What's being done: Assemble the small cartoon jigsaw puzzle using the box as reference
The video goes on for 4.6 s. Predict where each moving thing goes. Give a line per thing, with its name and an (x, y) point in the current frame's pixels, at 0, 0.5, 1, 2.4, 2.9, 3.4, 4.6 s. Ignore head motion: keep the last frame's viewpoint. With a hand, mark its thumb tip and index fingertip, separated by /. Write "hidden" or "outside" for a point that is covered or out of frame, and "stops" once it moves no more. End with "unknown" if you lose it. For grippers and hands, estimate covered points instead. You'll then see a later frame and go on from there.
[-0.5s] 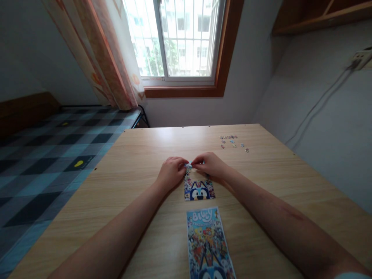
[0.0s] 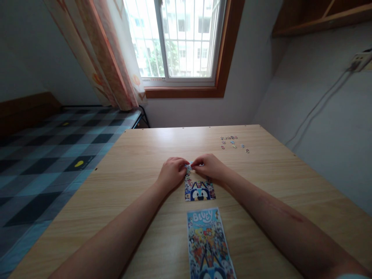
right hand: (194, 168)/(190, 168) (195, 168)/(190, 167) (196, 168)/(190, 168) (201, 154)/(198, 155) (221, 142)/(218, 137) (230, 145)/(230, 141) (228, 149)/(228, 148)

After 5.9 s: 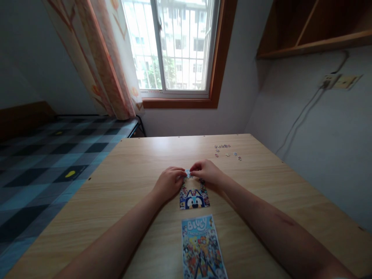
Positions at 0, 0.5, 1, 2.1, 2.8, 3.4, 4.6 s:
small light blue puzzle piece: (236, 154) (236, 154) (236, 154) hidden (236, 154) (234, 144) (195, 171)
left hand: (182, 177)/(188, 177) (182, 178)/(188, 177) (182, 178)/(188, 178) (182, 176)/(187, 174) (188, 179)/(191, 174) (186, 178)/(190, 169) (188, 180)/(196, 175)
right hand: (190, 174)/(189, 173) (191, 173)/(190, 173) (192, 172)/(192, 172) (228, 143)/(225, 141) (235, 153)/(236, 153) (234, 145)/(232, 144) (196, 173)/(194, 168)

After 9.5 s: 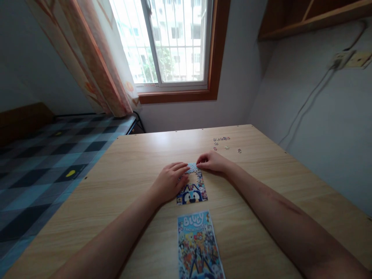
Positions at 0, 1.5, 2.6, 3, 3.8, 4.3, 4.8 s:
left hand: (188, 176)/(192, 170) (191, 176)/(194, 172) (170, 162)/(173, 177) (171, 162)/(174, 176) (174, 163)/(171, 176) stops
right hand: (197, 167)/(197, 167) (195, 170)/(196, 167) (205, 149)/(212, 163) (207, 155)/(212, 165) (202, 153)/(207, 164) (228, 141)/(223, 138) (229, 149)/(228, 147)

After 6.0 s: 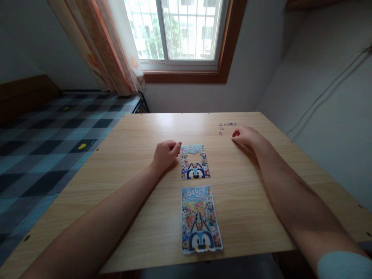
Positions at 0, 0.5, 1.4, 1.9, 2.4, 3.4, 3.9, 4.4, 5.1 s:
small yellowish puzzle piece: (232, 139) (232, 140) (186, 152) (184, 151) (186, 152) hidden hidden hidden hidden
left hand: (180, 143)/(178, 155) (179, 143)/(178, 154) (183, 150)/(183, 146) (183, 151)/(184, 147) (183, 150)/(184, 146) (186, 150)/(183, 145) (186, 150)/(184, 146) (184, 148)/(184, 146) (181, 145)/(181, 143)
right hand: (232, 140)/(232, 138) (233, 141)/(232, 138) (190, 152)/(186, 151) (189, 152)/(186, 151) (193, 148)/(189, 146) (203, 139)/(198, 138) (212, 143)/(207, 143) (244, 143)/(244, 135) (244, 141)/(239, 140)

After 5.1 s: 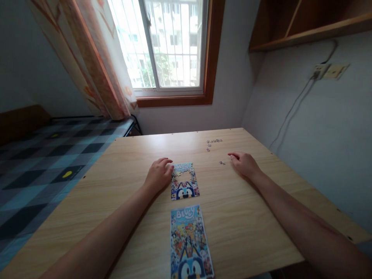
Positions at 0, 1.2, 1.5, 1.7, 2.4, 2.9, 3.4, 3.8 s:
small dark multicolored puzzle piece: (222, 163) (202, 176) (175, 172) (172, 171) (170, 171) (173, 174) stops
left hand: (172, 166)/(173, 163) (170, 164)/(171, 161) (171, 170)/(172, 165) (168, 171)/(170, 166) (171, 177)/(176, 178) (171, 178)/(177, 179) stops
right hand: (231, 157)/(227, 156) (204, 173)/(204, 174) (181, 171)/(178, 169) (180, 173)/(177, 174) (179, 178)/(177, 178) (183, 174)/(180, 173) (181, 176)/(180, 177) (180, 177)/(179, 178)

